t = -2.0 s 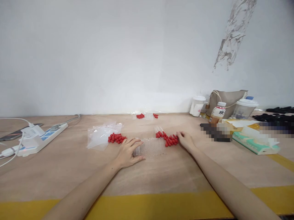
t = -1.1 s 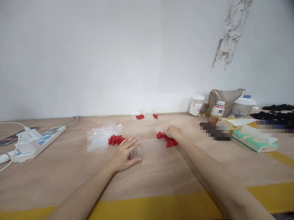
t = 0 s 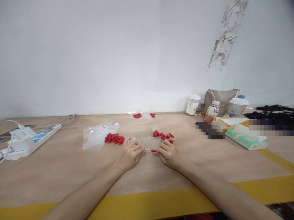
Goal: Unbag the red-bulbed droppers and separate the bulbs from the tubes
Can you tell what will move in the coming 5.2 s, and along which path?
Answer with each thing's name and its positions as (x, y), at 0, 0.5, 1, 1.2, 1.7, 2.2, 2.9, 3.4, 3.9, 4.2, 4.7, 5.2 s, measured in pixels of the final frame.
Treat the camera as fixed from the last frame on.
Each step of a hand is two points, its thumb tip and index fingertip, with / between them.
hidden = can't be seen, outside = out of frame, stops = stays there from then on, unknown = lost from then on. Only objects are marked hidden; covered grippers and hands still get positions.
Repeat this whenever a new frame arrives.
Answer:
red rubber dropper bulb: (154, 151) (154, 152) (156, 149) (171, 136) (178, 129) (170, 131) (171, 134) hidden hidden hidden hidden hidden
clear dropper tube: (147, 150) (147, 152) (149, 148) (138, 141) (137, 139) hidden hidden hidden hidden hidden hidden hidden
red rubber dropper bulb: hidden hidden hidden hidden hidden hidden hidden hidden hidden (161, 127) (158, 146) (158, 150)
clear dropper tube: hidden hidden hidden hidden hidden hidden hidden hidden hidden (156, 123) (150, 146) (150, 150)
left hand: (144, 150)/(145, 151) (142, 150)/(144, 152) (143, 148)/(145, 149) (134, 143)/(137, 143) (134, 142)/(138, 138) (141, 152)/(145, 147) (138, 151)/(146, 150) (140, 159)/(144, 145) (140, 153)/(143, 143) (138, 150)/(141, 139) (145, 147)/(148, 146) (143, 150)/(145, 150)
right hand: (157, 151)/(157, 151) (160, 152)/(157, 152) (160, 149)/(157, 149) (171, 137)/(168, 138) (180, 131)/(182, 128) (171, 132)/(172, 131) (171, 132)/(171, 133) (164, 130)/(165, 131) (156, 133)/(160, 135) (162, 127)/(164, 132) (160, 146)/(161, 146) (158, 151)/(160, 152)

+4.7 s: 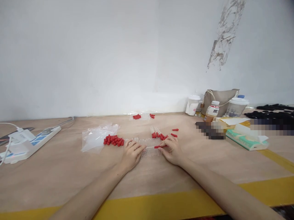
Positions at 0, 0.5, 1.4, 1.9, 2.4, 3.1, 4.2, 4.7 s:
red rubber dropper bulb: (157, 147) (157, 152) (172, 132) (172, 135) (172, 135) hidden hidden hidden
clear dropper tube: (150, 147) (149, 152) (140, 142) hidden hidden hidden hidden hidden
red rubber dropper bulb: hidden hidden hidden hidden hidden hidden (156, 153) (167, 136)
clear dropper tube: hidden hidden hidden hidden hidden (159, 130) (149, 153) (132, 141)
left hand: (144, 149)/(147, 147) (142, 151)/(145, 152) (140, 146)/(141, 146) (146, 158)/(146, 145) (143, 158)/(146, 146) (140, 155)/(144, 145) (145, 153)/(147, 154) (131, 144)/(134, 141)
right hand: (160, 147)/(160, 147) (157, 152)/(160, 154) (174, 132)/(174, 132) (176, 132)/(174, 130) (173, 134)/(171, 132) (159, 133)/(164, 137) (156, 153)/(158, 154) (171, 137)/(168, 136)

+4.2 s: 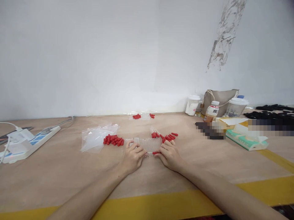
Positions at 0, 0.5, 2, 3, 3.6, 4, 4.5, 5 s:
red rubber dropper bulb: (156, 153) (167, 136) (175, 134) hidden hidden hidden hidden hidden
clear dropper tube: (148, 153) (132, 141) hidden hidden hidden hidden hidden hidden
red rubber dropper bulb: hidden hidden hidden (161, 144) (156, 151) (160, 149) (176, 131) (173, 135)
clear dropper tube: hidden hidden hidden (151, 144) (149, 151) (151, 149) (144, 136) hidden
left hand: (145, 153)/(147, 154) (130, 144)/(134, 141) (147, 155)/(146, 145) (141, 149)/(144, 140) (147, 151)/(148, 152) (145, 149)/(147, 149) (140, 141)/(145, 136) (152, 155)/(152, 149)
right hand: (156, 153)/(157, 154) (171, 137)/(167, 136) (172, 134)/(171, 137) (161, 142)/(159, 139) (158, 151)/(158, 153) (162, 149)/(160, 151) (177, 130)/(179, 128) (174, 133)/(176, 132)

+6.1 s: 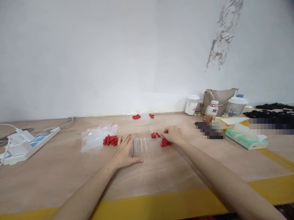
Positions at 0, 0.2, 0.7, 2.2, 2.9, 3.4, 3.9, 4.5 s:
red rubber dropper bulb: (158, 135) (158, 136) (161, 140) (159, 150) (178, 129) (173, 131) (175, 134) hidden
clear dropper tube: (154, 130) (155, 132) (152, 139) (152, 150) (142, 139) hidden hidden hidden
left hand: (142, 161)/(137, 133) (142, 161)/(138, 135) (141, 147)/(138, 134) (142, 149)/(145, 149) (140, 142)/(144, 139) (148, 149)/(145, 147) (150, 152)/(148, 143) (144, 156)/(142, 140)
right hand: (162, 132)/(164, 136) (157, 133)/(161, 136) (163, 140)/(163, 141) (163, 150)/(160, 151) (178, 131)/(181, 130) (175, 132)/(175, 133) (179, 131)/(178, 133) (153, 133)/(158, 133)

